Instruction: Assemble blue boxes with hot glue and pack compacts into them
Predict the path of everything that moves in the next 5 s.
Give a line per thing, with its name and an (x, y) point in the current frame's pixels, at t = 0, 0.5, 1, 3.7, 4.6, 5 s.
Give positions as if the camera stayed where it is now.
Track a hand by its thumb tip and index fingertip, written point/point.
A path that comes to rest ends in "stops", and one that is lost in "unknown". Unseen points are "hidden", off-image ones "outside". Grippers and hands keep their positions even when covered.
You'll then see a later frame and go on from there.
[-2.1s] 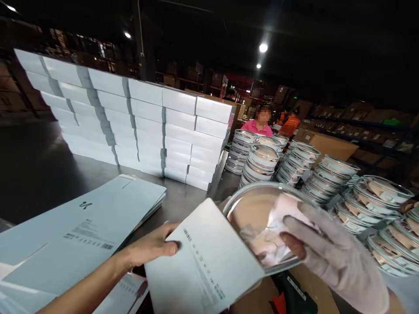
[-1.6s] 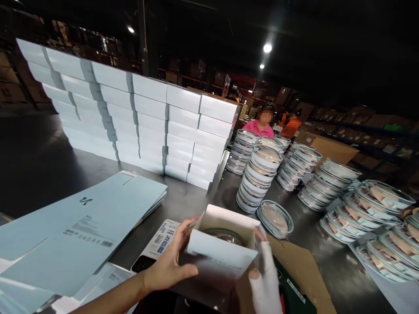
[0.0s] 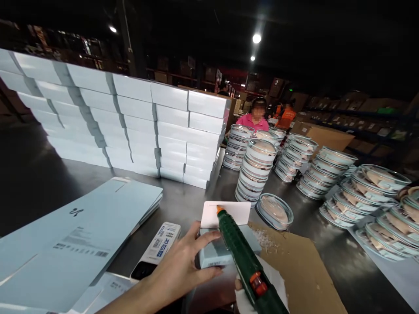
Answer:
light blue product box: (223, 240) (218, 255) (220, 255) hidden hidden (175, 196)
green hot glue gun: hidden (296, 269) (309, 285) stops
large stack of light blue boxes: (124, 122) (124, 122) (124, 122) hidden (69, 99) (53, 104)
left hand: (213, 269)/(220, 236) (202, 267)/(209, 233) (197, 280)/(210, 248) (100, 218)/(94, 200) (103, 218)/(103, 200) (95, 222)/(94, 205)

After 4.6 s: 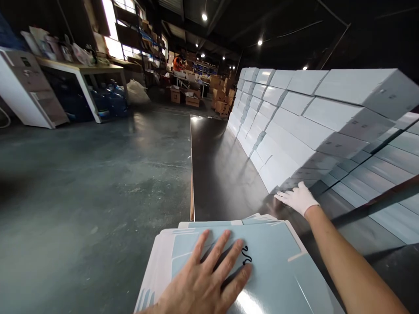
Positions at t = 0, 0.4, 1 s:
left hand: outside/(254, 270) outside/(244, 268) (238, 288)/(236, 251)
right hand: (277, 201)/(277, 197) (394, 287)/(378, 259) unknown

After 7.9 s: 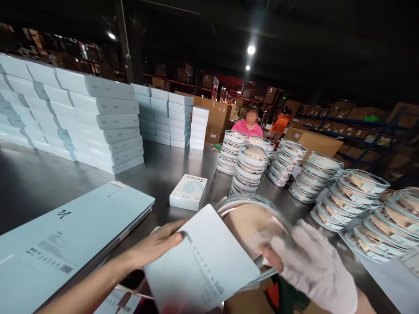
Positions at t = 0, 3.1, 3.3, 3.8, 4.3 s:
light blue product box: (200, 266) (207, 251) (206, 256) (199, 258) (223, 208)
left hand: (185, 234)/(188, 229) (191, 282)/(204, 248) (190, 277)/(196, 237) (189, 255)/(195, 246) (190, 209)/(192, 195)
right hand: (277, 260)/(271, 253) (261, 283)/(275, 237) (233, 279)/(246, 234) (237, 282)/(246, 247) (229, 231)/(237, 212)

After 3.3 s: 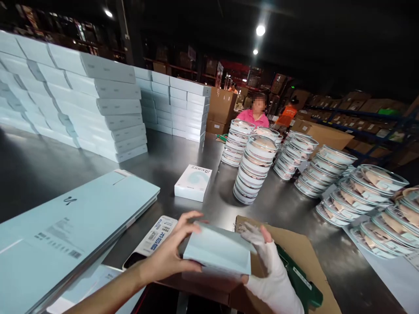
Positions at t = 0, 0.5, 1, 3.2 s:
light blue product box: (218, 253) (211, 255) (232, 200) (221, 194)
light blue product box: (65, 229) (65, 229) (65, 229) (224, 258)
left hand: (198, 267)/(203, 229) (197, 246)/(203, 236) (196, 199)/(197, 185) (202, 277)/(217, 226)
right hand: (240, 270)/(254, 227) (244, 273)/(255, 240) (236, 223)/(244, 204) (280, 257)/(300, 226)

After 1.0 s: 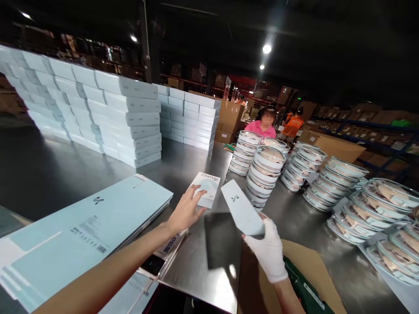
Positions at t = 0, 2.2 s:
light blue product box: (242, 209) (233, 202)
light blue product box: (88, 229) (234, 265)
left hand: (206, 207)/(207, 193) (218, 279)/(229, 232)
right hand: (244, 233)/(252, 215) (290, 266)/(309, 237)

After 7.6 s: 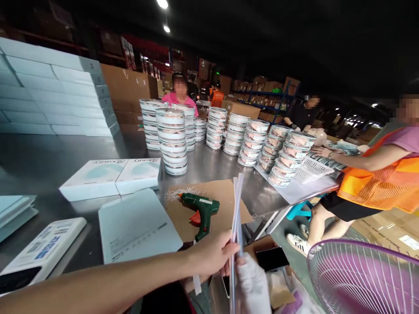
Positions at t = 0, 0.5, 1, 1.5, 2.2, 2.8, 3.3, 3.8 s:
light blue product box: (139, 234) (139, 234) (139, 234) (139, 234) (139, 234) (139, 234) (139, 234) (117, 227)
green hot glue gun: (201, 209) (201, 209) (207, 210) (201, 212) (199, 213) (199, 212) (194, 205) (194, 205)
translucent glue stick: (233, 235) (224, 205) (240, 192) (242, 203) (251, 207) (246, 211) (225, 203) (225, 203)
translucent glue stick: (239, 222) (231, 190) (248, 189) (239, 190) stops
left hand: (239, 247)/(232, 253) (234, 207)/(232, 206) (216, 210)/(216, 202) (215, 208)/(215, 203) (216, 211)/(215, 206) (215, 212)/(215, 206) (156, 184)/(159, 177) (121, 198)/(115, 201)
right hand: (244, 254)/(238, 272) (236, 215)/(241, 226) (254, 194)/(257, 195) (239, 203)/(235, 203) (228, 209)/(229, 212) (221, 209)/(224, 213) (232, 198)/(232, 193) unknown

